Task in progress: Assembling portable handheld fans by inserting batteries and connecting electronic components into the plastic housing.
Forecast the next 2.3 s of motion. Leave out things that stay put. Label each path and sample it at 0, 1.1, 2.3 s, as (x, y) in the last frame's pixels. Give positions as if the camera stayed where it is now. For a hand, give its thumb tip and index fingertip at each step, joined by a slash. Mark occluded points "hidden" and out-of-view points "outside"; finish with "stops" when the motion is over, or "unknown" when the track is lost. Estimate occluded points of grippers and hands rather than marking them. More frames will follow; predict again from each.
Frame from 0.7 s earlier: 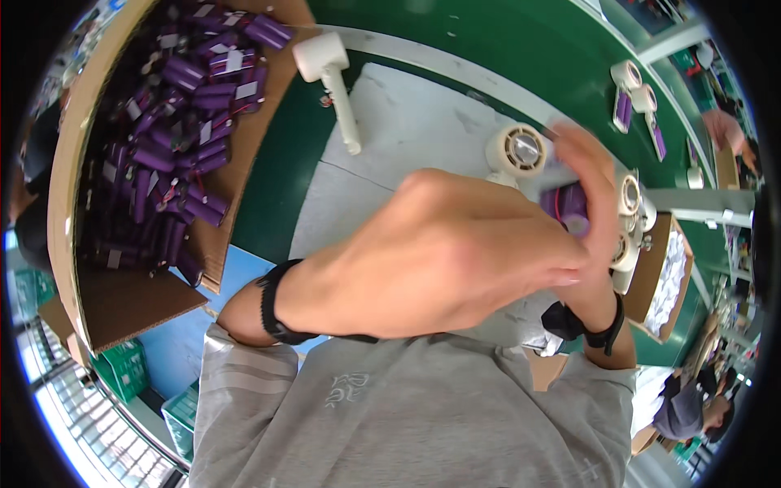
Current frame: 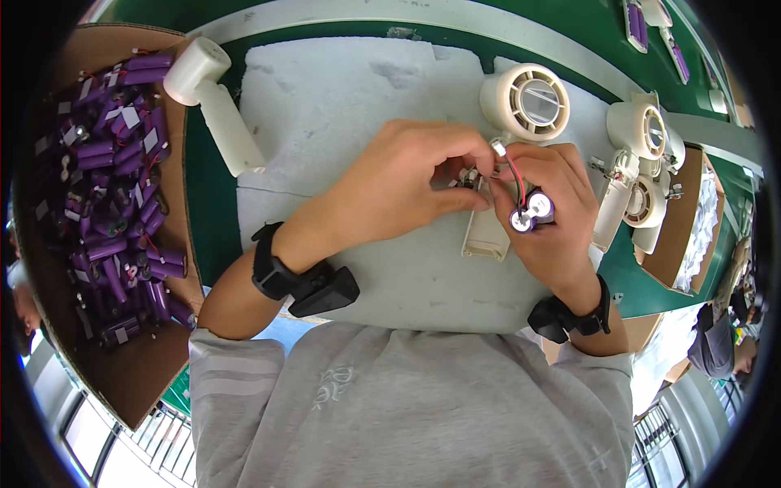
purple battery pack with red and black wires: (533, 211) (532, 227) (568, 227)
left hand: (474, 202)/(480, 169) (455, 214)/(490, 184) (479, 217)/(480, 195)
right hand: (498, 184)/(515, 176) (494, 207)/(505, 193) (512, 208)/(519, 184)

